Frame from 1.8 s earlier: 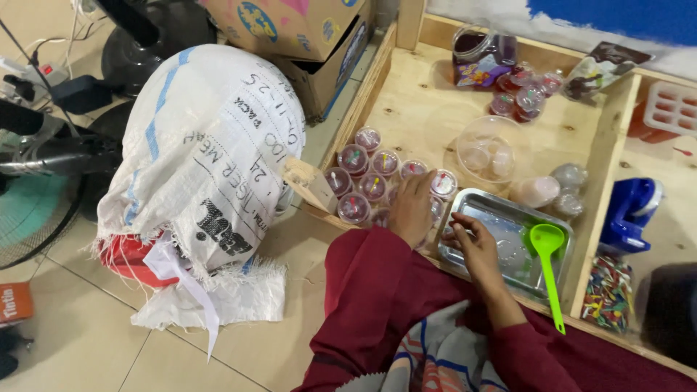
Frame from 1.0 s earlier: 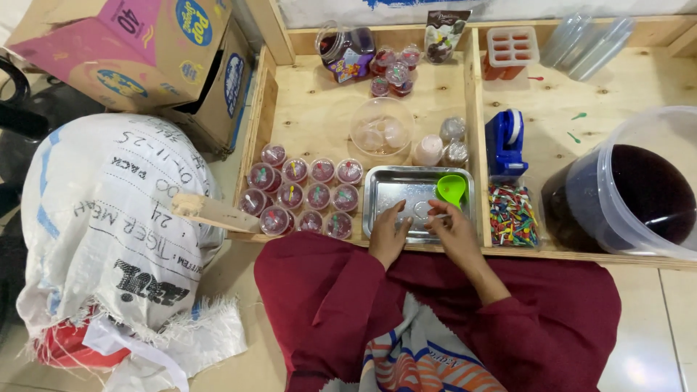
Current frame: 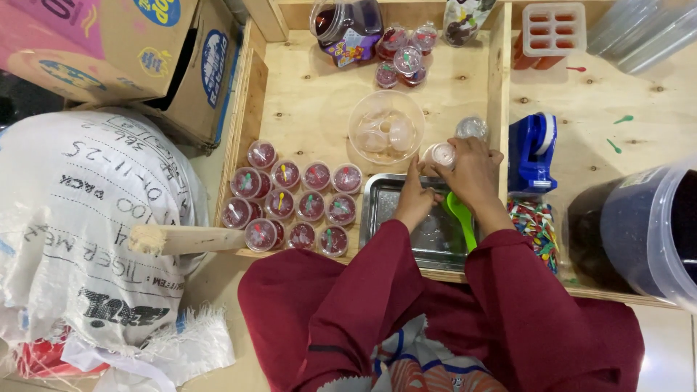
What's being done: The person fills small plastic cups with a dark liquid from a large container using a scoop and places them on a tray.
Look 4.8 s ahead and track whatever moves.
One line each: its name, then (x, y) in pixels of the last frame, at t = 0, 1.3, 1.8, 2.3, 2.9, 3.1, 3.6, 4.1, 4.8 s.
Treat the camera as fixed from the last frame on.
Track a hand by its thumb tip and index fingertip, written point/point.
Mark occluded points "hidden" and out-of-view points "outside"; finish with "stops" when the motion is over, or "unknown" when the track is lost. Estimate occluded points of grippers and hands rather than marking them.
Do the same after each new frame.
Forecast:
green plastic ladle: (464, 218) (467, 223) (478, 226) (657, 257) outside outside outside outside outside
small clear plastic cup: (441, 157) (421, 228) (426, 231) (420, 229) outside outside outside outside outside
left hand: (430, 192)/(414, 155) (433, 242)/(416, 204) (432, 246)/(420, 206) (436, 238)/(413, 205) outside outside outside outside outside
right hand: (431, 165)/(450, 141) (463, 297)/(482, 261) (502, 254)/(503, 240) outside outside outside outside (677, 224)/(677, 210) outside

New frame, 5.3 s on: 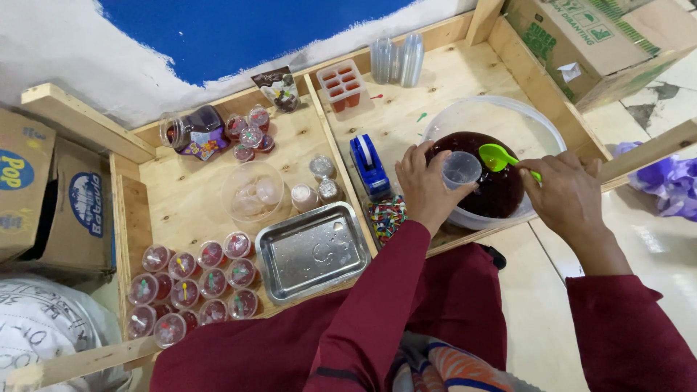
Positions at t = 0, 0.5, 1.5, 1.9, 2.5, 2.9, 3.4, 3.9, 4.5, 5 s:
green plastic ladle: (510, 162) (535, 163) (496, 176) (510, 165) (535, 167) (529, 166) (505, 175) (517, 164) (515, 176) (540, 166)
right hand: (523, 171)/(521, 170) (595, 157)/(574, 158) (533, 220)/(526, 218) (531, 181)/(523, 182) (596, 174)/(575, 171) (600, 187)/(578, 183) (557, 213)/(538, 212) (556, 205)/(542, 205) (549, 182)/(536, 183) (609, 183)/(589, 178)

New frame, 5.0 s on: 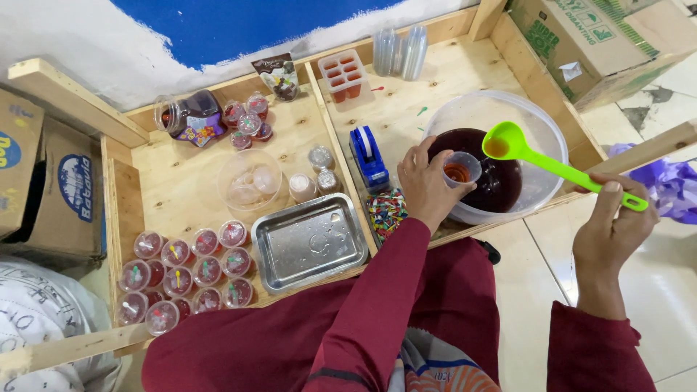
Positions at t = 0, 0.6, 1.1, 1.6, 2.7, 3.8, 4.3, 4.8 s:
green plastic ladle: (547, 163) (515, 173) (517, 162) (509, 173) (508, 176) (520, 173) (536, 166) (501, 176)
right hand: (616, 182)/(595, 177) (564, 224)/(546, 222) (548, 198)/(538, 198) (534, 183)/(527, 184) (539, 239)/(533, 231) (567, 183)/(548, 180) (604, 198)/(578, 193) (533, 238)/(524, 232)

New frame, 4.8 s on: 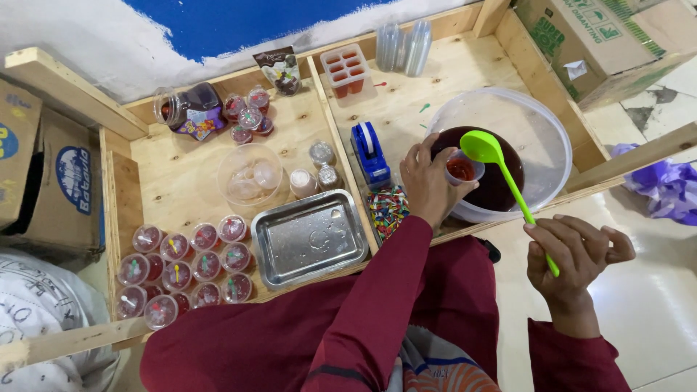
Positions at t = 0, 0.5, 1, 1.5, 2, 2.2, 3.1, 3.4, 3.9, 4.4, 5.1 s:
green plastic ladle: (506, 175) (514, 172) (521, 176) (539, 167) (509, 176) (524, 165) (530, 173) (541, 165) (513, 174) (525, 165) (515, 178)
right hand: (538, 238)/(528, 232) (541, 189)/(534, 190) (564, 184)/(546, 185) (605, 203)/(584, 197) (541, 245)/(533, 236) (557, 208)/(545, 209) (587, 190)/(567, 183) (611, 198)/(588, 193) (558, 232)/(545, 227) (570, 212)/(551, 211) (547, 187)/(536, 188)

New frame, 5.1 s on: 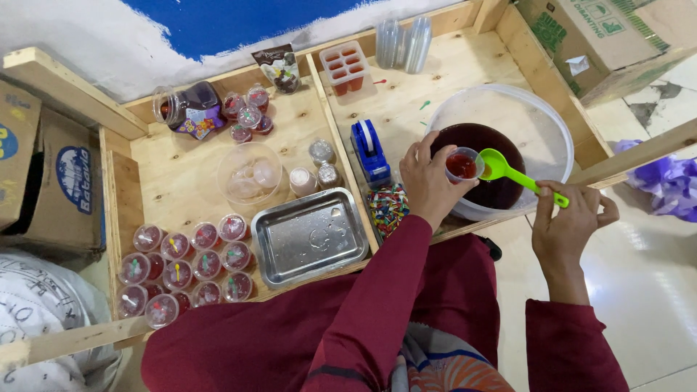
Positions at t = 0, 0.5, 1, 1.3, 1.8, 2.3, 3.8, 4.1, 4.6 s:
green plastic ladle: (516, 175) (543, 163) (517, 171) (514, 177) (517, 171) (518, 176) (515, 174) (518, 170) (514, 176)
right hand: (548, 185)/(537, 186) (614, 198)/(586, 192) (561, 239)/(549, 230) (545, 255)/(539, 241) (545, 186)/(538, 188) (557, 182)/(544, 184) (551, 244)/(544, 233) (549, 191)/(540, 193) (548, 186)/(536, 189)

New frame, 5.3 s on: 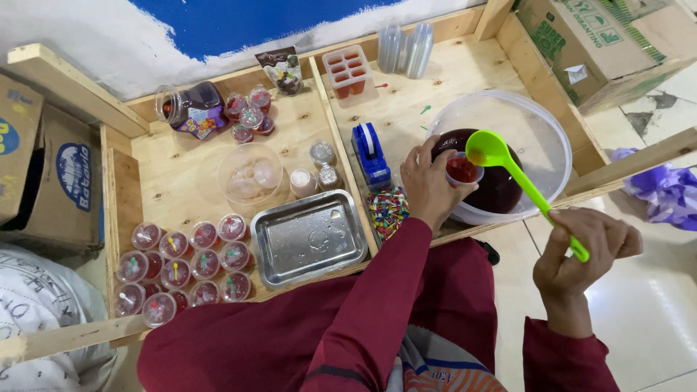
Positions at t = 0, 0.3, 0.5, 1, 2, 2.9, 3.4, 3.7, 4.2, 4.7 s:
green plastic ladle: (518, 176) (502, 182) (508, 183) (518, 176) (532, 171) (523, 173) (417, 199) (367, 228) (346, 232) (340, 234)
small clear plastic cup: (463, 170) (463, 170) (463, 170) (464, 169) (465, 169) (412, 165) (323, 195) (303, 218) (310, 231) (316, 231)
left hand: (477, 186)/(454, 154) (476, 186)/(455, 154) (478, 185)/(455, 153) (479, 183)/(458, 156) (480, 185)/(456, 153) (428, 178)/(402, 148) (339, 205)/(316, 181) (317, 230)/(293, 209) (323, 244)/(302, 221) (327, 247)/(304, 218)
right hand: (572, 222)/(552, 219) (525, 246)/(517, 236) (536, 248)/(529, 238) (546, 193)/(538, 194) (594, 219)/(572, 212) (593, 217)/(578, 217) (479, 223)/(466, 218) (405, 232)/(399, 233) (366, 258)/(364, 242) (353, 280)/(356, 260)

